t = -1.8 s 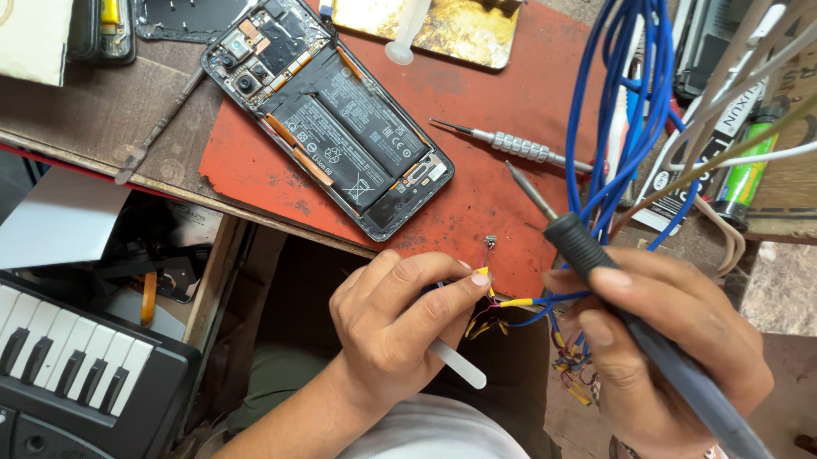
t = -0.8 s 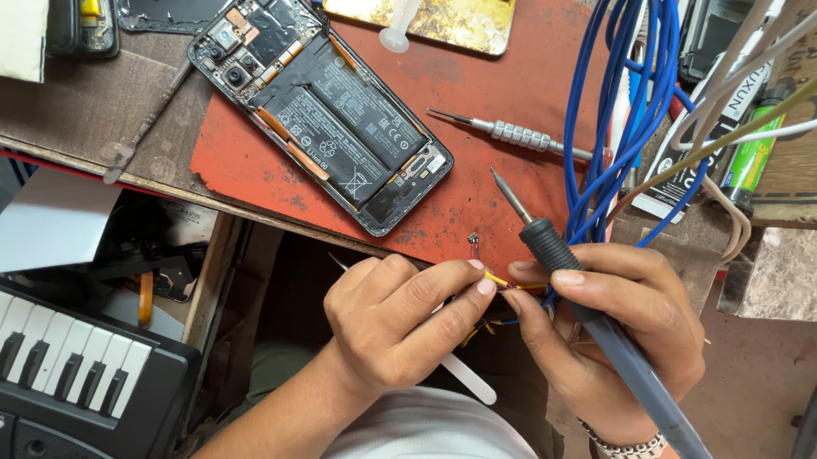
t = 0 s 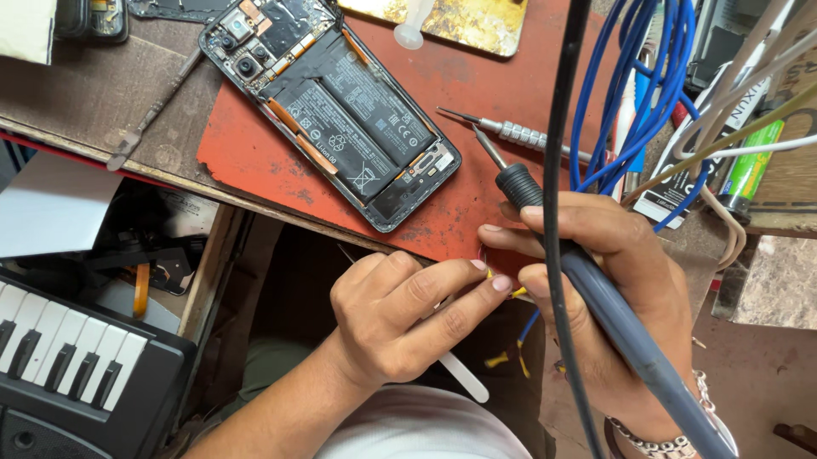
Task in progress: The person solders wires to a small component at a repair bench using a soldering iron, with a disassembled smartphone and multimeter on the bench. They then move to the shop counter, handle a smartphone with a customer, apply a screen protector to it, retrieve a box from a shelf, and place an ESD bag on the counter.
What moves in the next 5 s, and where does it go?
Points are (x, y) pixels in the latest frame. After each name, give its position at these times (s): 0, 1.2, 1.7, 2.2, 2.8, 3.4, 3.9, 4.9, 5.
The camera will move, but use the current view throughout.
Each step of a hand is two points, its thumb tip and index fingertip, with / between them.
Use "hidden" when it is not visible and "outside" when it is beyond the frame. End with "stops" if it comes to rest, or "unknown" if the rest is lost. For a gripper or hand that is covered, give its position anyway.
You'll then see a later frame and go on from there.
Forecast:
grey soldering iron: (594, 283) (666, 338) (656, 355) (656, 352) (653, 357) (637, 363) (629, 361) stops
blue cable bundle with yellow tips: (600, 172) (596, 214) (601, 222) (608, 216) (594, 226) (592, 225) (584, 224) stops
left hand: (474, 294)/(504, 271) (475, 281)/(509, 285) (477, 288)/(511, 282) (481, 292)/(511, 282) (479, 291)/(508, 283) (486, 285)/(508, 285) (487, 283)/(509, 283) (487, 293)/(507, 282) (486, 292)/(505, 282)
right hand: (536, 266)/(547, 210) (650, 354)/(662, 281) (613, 313)/(615, 291) (605, 307)/(612, 283) (610, 323)/(614, 296) (588, 330)/(595, 303) (577, 316)/(580, 293) stops

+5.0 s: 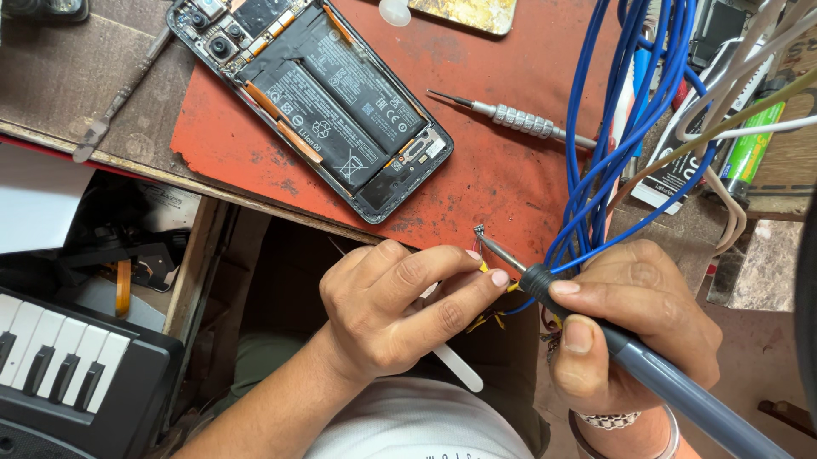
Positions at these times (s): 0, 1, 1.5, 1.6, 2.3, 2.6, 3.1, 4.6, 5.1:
grey soldering iron: (625, 349) (626, 346) (651, 339) (661, 338) (703, 347) (709, 347) (753, 365) hidden hidden
metal tweezers: (438, 348) (438, 345) (438, 343) (438, 343) (445, 345) (418, 388) (282, 276) (404, 263) (396, 269)
blue cable bundle with yellow tips: (585, 210) (589, 208) (586, 202) (584, 199) (571, 185) (590, 154) stops
left hand: (480, 284)/(500, 274) (482, 284)/(501, 269) (473, 281)/(503, 266) (468, 281)/(502, 263) (456, 271)/(508, 258) (440, 295)/(473, 299) (373, 241)/(350, 241) (458, 303)/(450, 282) (485, 294)/(473, 280)
right hand: (575, 303)/(577, 280) (579, 302)/(579, 278) (609, 304)/(603, 277) (618, 305)/(615, 274) (631, 295)/(621, 261) (622, 278)/(613, 253) (642, 292)/(682, 252) unknown

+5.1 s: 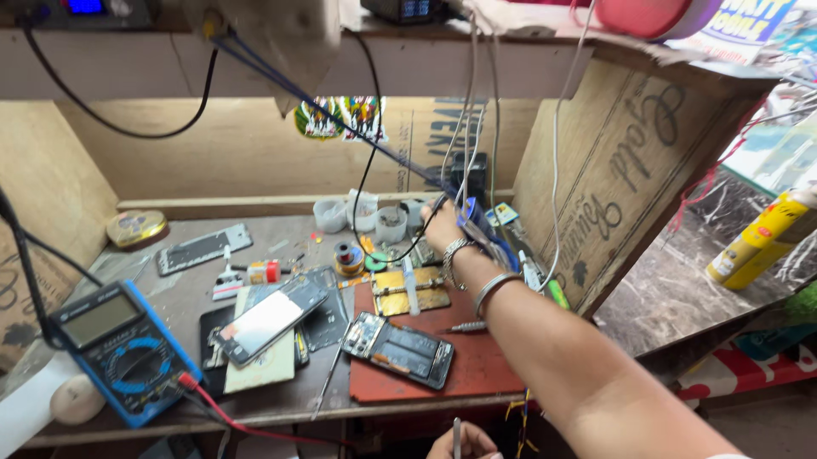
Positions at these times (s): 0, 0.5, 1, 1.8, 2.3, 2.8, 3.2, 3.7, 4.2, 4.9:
metal tweezers: (457, 440) (453, 428) (441, 435) (487, 456) outside (530, 458) (481, 300) (482, 320) stops
blue cable bundle with yellow tips: (506, 255) (506, 255) (506, 255) (506, 255) (506, 255) (506, 255) (506, 255) (506, 255) (590, 400) (615, 378)
left hand: (509, 430)/(502, 435) (512, 423)/(499, 427) (504, 433)/(484, 429) (467, 425)/(482, 411) outside/(493, 455) outside outside outside outside/(488, 448) (568, 383)/(559, 375)
right hand: (401, 177)/(413, 173) (381, 255)/(377, 253) (516, 408)/(502, 400) outside outside outside (476, 343)/(466, 332) (546, 364)/(544, 356) (544, 423)/(537, 411) (569, 393)/(572, 387)

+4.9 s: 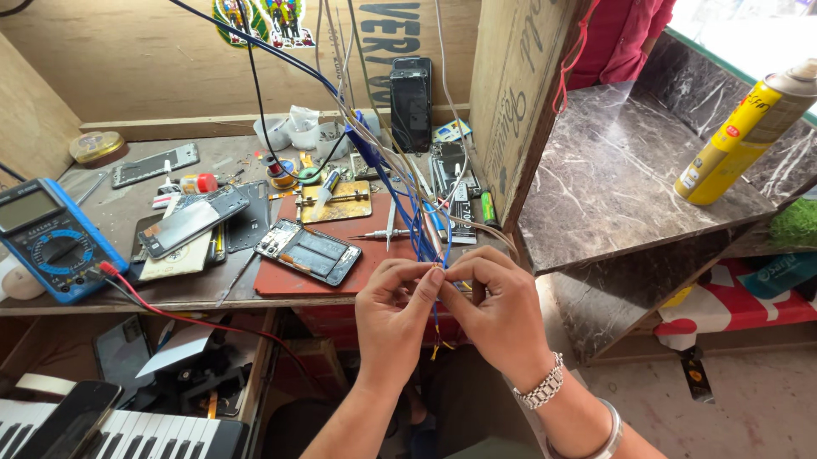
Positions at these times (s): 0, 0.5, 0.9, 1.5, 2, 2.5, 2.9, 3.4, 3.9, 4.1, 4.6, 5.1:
left hand: (436, 273)/(436, 267) (426, 279)/(440, 281) (440, 296)/(455, 300) (459, 297)/(451, 286) (473, 308)/(465, 296) (459, 292)/(454, 287) (459, 294)/(457, 290) (460, 298)/(451, 291) (429, 271)/(424, 261) (417, 274)/(411, 265) (414, 284)/(411, 276) (416, 285)/(412, 278)
right hand: (440, 284)/(447, 279) (449, 294)/(456, 278) (457, 312)/(470, 286) (494, 287)/(488, 256) (499, 285)/(482, 293) (548, 266)/(558, 232) (484, 272)/(484, 232) (498, 261)/(516, 227) (442, 281)/(432, 265) (441, 285)/(429, 268) (424, 298)/(424, 284) (432, 293)/(431, 278)

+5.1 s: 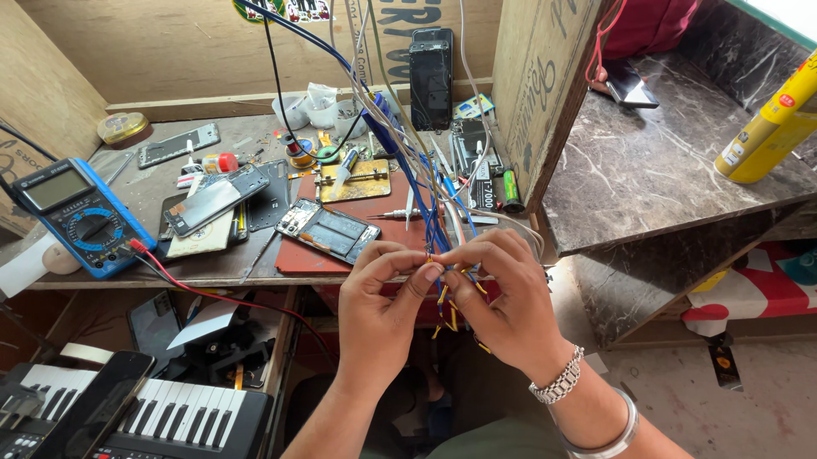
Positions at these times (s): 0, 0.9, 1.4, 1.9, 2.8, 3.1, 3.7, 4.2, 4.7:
blue cable bundle with yellow tips: (439, 232) (446, 246) (443, 248) (441, 251) (444, 254) stops
left hand: (436, 268)/(432, 260) (432, 288)/(435, 283) (430, 291)/(431, 286) (431, 297)/(432, 291) (414, 295)/(420, 292) (418, 303)/(416, 297) (417, 307)/(382, 294) (420, 309)/(388, 302) (423, 305)/(395, 297)
right hand: (453, 276)/(451, 261) (457, 295)/(455, 284) (457, 305)/(452, 292) (455, 307)/(452, 295) (438, 304)/(442, 293) (441, 310)/(440, 298) (439, 312)/(438, 304) (436, 318)/(442, 305) (444, 312)/(448, 303)

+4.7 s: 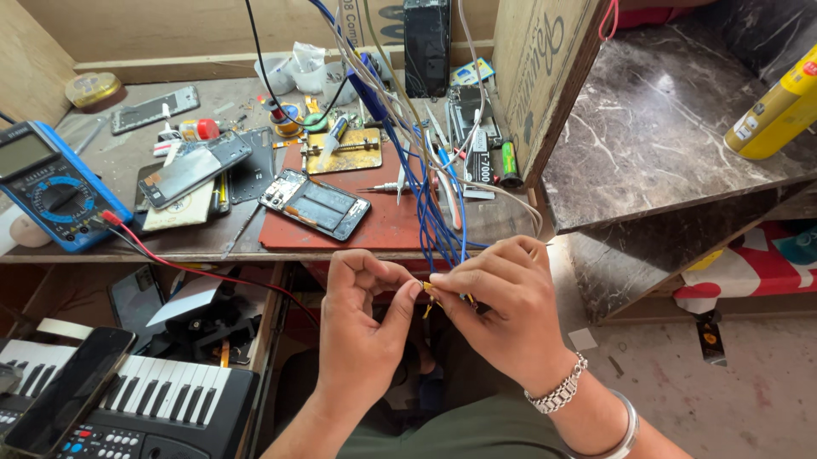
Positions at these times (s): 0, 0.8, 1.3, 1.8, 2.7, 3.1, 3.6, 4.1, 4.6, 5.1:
left hand: (414, 283)/(384, 274) (415, 286)/(385, 268) (422, 288)/(387, 276) (441, 289)/(404, 256) (435, 288)/(415, 267) (439, 292)/(422, 275) (435, 292)/(407, 264) (443, 291)/(392, 255) (436, 290)/(388, 258) (429, 283)/(388, 252)
right hand: (435, 290)/(440, 281) (437, 294)/(441, 281) (437, 303)/(443, 278) (453, 279)/(441, 264) (456, 282)/(460, 276) (464, 279)/(470, 283) (456, 283)/(457, 281) (456, 280)/(454, 283) (454, 276)/(447, 278) (445, 284)/(437, 266)

